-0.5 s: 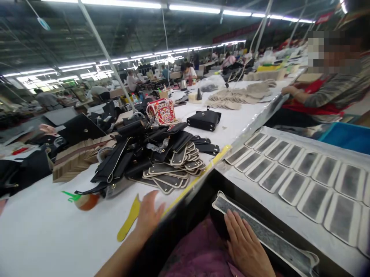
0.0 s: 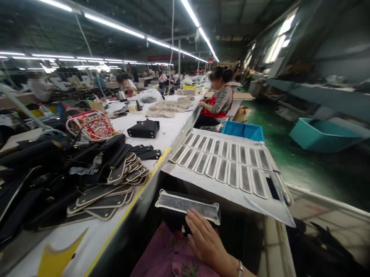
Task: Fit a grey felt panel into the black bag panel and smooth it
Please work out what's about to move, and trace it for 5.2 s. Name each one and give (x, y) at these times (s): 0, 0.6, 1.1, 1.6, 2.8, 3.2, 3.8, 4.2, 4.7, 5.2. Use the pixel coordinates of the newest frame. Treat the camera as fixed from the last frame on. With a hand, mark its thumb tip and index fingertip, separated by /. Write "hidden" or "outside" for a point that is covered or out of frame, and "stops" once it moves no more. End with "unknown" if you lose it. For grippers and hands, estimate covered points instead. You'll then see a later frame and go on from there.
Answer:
yellow forked plastic tool: (132, 254) (239, 229) (241, 228) (222, 229) (222, 223) (222, 224) (222, 224) (220, 223) (222, 222) (237, 250)
black leather bag: (184, 215) (187, 212) (188, 208) (189, 198) (188, 199) (184, 203) (187, 200) (185, 203) (185, 207) (188, 212)
right hand: (192, 231)/(183, 219) (245, 205)/(233, 220) (236, 216)/(235, 226) (219, 207)/(226, 214) (210, 193)/(216, 204) (211, 194)/(215, 204) (209, 195)/(214, 205) (206, 196)/(211, 205) (218, 199)/(223, 209) (238, 228)/(232, 238)

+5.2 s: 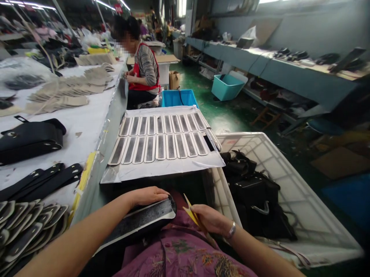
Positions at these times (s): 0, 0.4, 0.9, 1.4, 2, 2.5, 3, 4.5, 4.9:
yellow forked plastic tool: (195, 219) (200, 232) (186, 220) (182, 219) (174, 218) (185, 179) (162, 174) (107, 212) (118, 212)
black leather bag: (138, 226) (134, 226) (133, 230) (129, 228) (130, 226) (133, 226) (136, 223) (147, 212) (139, 210)
grey felt panel with white border: (138, 220) (132, 221) (131, 225) (129, 223) (128, 221) (131, 222) (135, 218) (148, 217) (139, 213)
left hand: (169, 197)/(172, 200) (168, 227)/(165, 192) (163, 217)/(169, 189) (157, 218)/(169, 189) (158, 223)/(157, 188) (167, 220)/(161, 192) (170, 223)/(164, 194) (94, 241)/(101, 238) (89, 227)/(103, 217)
right hand: (189, 207)/(188, 215) (193, 226)/(190, 226) (179, 217)/(182, 217) (172, 213)/(174, 215) (169, 207)/(172, 210) (175, 177)/(176, 175) (150, 176)/(157, 179) (83, 230)/(99, 217) (96, 216)/(113, 212)

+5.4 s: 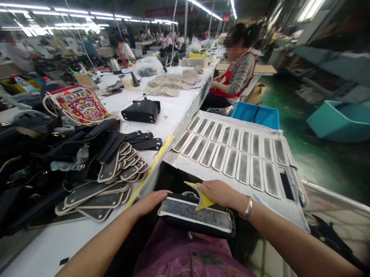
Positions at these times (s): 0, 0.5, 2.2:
yellow forked plastic tool: (203, 198) (206, 265) (157, 233)
black leather bag: (195, 220) (193, 229) (195, 219)
left hand: (169, 193)/(174, 194) (164, 206)/(170, 196) (160, 188)/(169, 192)
right hand: (197, 189)/(201, 194) (199, 253)/(195, 240) (157, 218)/(151, 230)

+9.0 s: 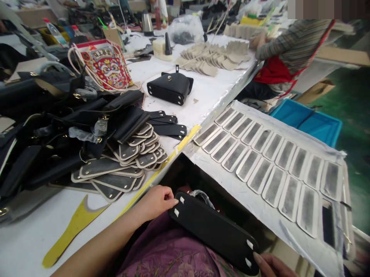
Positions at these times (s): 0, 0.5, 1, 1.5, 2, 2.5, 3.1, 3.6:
black leather bag: (211, 229) (212, 226) (211, 232) (213, 238) (212, 238) (213, 232) (209, 230) (208, 232)
black oblong panel with four studs: (214, 233) (213, 230) (211, 231) (213, 235) (214, 235) (213, 231) (209, 228) (209, 228)

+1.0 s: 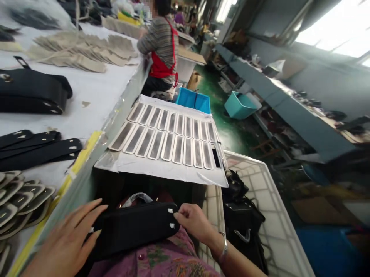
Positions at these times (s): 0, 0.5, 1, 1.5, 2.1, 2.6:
right hand: (176, 214)/(180, 221) (177, 216)/(182, 222) (175, 216)/(182, 218) (166, 226)/(163, 203) (133, 250)/(134, 210) (122, 254)/(120, 212)

